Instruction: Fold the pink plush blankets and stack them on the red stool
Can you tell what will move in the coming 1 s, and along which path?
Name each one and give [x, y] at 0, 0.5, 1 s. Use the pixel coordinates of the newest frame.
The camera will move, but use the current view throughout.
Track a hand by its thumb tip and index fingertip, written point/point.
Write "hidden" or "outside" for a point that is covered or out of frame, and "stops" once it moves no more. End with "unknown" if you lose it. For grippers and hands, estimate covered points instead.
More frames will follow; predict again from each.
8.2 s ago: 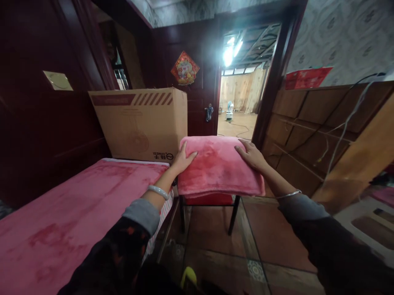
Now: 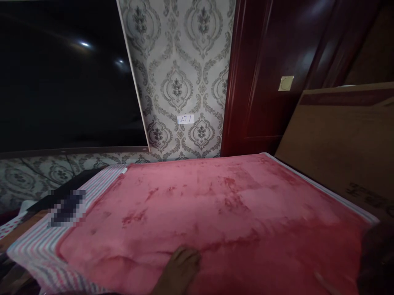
large pink plush blanket: [206, 217] [200, 219] [195, 202]
left hand: [190, 272]/[201, 268] [195, 280]/[202, 268] [190, 226]/[192, 214]

